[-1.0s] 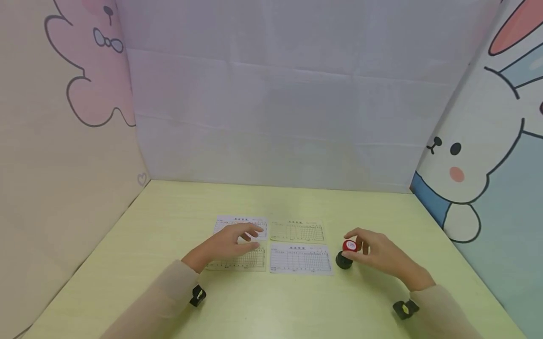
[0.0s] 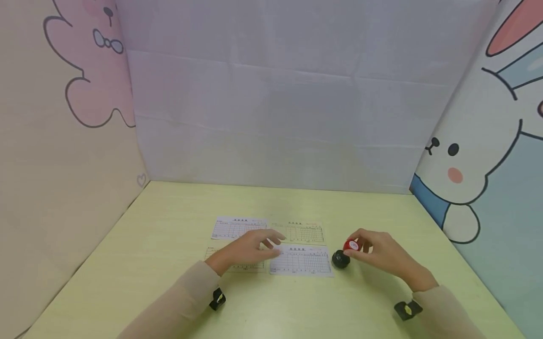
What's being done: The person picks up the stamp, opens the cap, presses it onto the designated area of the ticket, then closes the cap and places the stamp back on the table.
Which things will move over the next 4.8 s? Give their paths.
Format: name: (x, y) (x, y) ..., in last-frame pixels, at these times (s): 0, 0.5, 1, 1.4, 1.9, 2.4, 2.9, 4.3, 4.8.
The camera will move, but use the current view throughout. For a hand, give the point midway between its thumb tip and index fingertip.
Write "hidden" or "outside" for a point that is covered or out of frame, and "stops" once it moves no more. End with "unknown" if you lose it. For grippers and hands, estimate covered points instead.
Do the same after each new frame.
red-handled stamp with black base: (347, 252) (342, 246) (332, 243) (328, 243) (321, 243) (318, 243) (317, 244) (323, 239) (325, 239)
round black stamp cap: (339, 262) (327, 249) (317, 244) (312, 243) (305, 242) (302, 242) (301, 243) (294, 234) (293, 234)
left hand: (282, 246) (291, 246) (298, 243) (305, 241) (308, 241) (306, 242) (305, 243) (297, 236) (295, 236)
right hand: (345, 250) (346, 247) (339, 244) (334, 243) (328, 242) (324, 243) (324, 245) (329, 239) (330, 238)

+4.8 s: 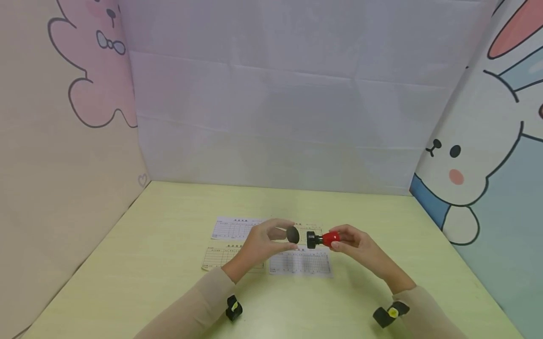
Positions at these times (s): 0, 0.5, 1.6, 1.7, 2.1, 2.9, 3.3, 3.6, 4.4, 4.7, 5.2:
red-handled stamp with black base: (324, 239) (328, 238) (357, 234) (358, 234) (362, 234) (364, 234) (363, 234) (363, 233) (351, 230) (339, 228) (320, 226)
round black stamp cap: (293, 234) (294, 234) (325, 253) (330, 254) (337, 257) (341, 265) stops
left hand: (295, 236) (294, 237) (326, 254) (330, 255) (339, 259) (342, 267) (343, 267) (344, 266) (324, 250) (308, 238) (274, 225)
right hand: (329, 239) (334, 236) (357, 229) (359, 228) (363, 229) (365, 229) (364, 228) (365, 228) (351, 224) (338, 223) (319, 221)

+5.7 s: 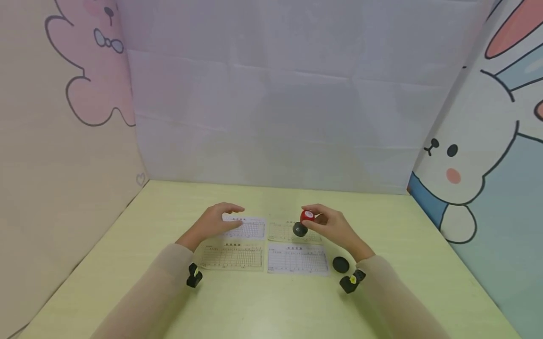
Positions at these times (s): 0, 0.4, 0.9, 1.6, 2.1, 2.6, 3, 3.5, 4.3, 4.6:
red-handled stamp with black base: (304, 222) (290, 223) (277, 224) (262, 220) (257, 223) stops
left hand: (242, 217) (220, 220) (218, 225) stops
right hand: (302, 217) (287, 217) (274, 217) (258, 214) (251, 216) stops

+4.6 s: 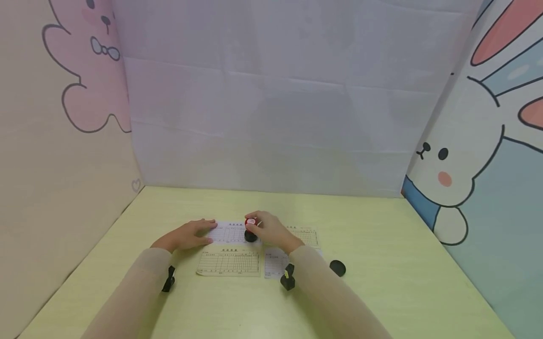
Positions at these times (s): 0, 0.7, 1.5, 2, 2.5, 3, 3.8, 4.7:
red-handled stamp with black base: (251, 230) (251, 229) (251, 229) (251, 229) (257, 222) (269, 219) (286, 216) (304, 221)
right hand: (244, 222) (244, 221) (244, 220) (245, 219) (254, 211) (265, 210) (283, 207) (302, 211)

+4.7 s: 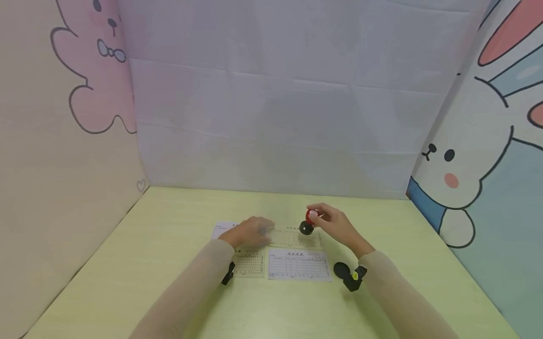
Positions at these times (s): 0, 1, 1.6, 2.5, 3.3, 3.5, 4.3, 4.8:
red-handled stamp with black base: (309, 222) (312, 230) stops
right hand: (306, 213) (309, 222) (308, 225) stops

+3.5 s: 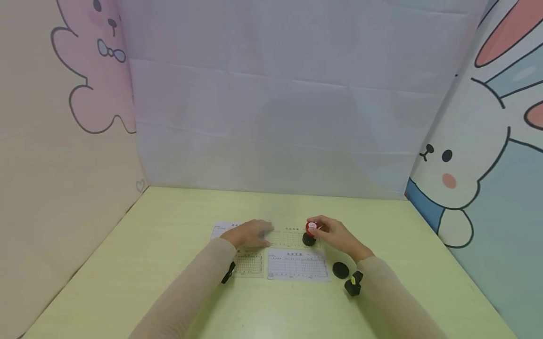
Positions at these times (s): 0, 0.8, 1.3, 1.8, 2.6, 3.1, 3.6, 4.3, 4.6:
red-handled stamp with black base: (310, 234) (310, 233) (310, 233) (310, 233) (310, 233) (311, 232) (311, 232) (316, 225) (317, 225)
right hand: (307, 227) (306, 227) (307, 226) (307, 226) (307, 226) (307, 226) (308, 224) (315, 216) (318, 215)

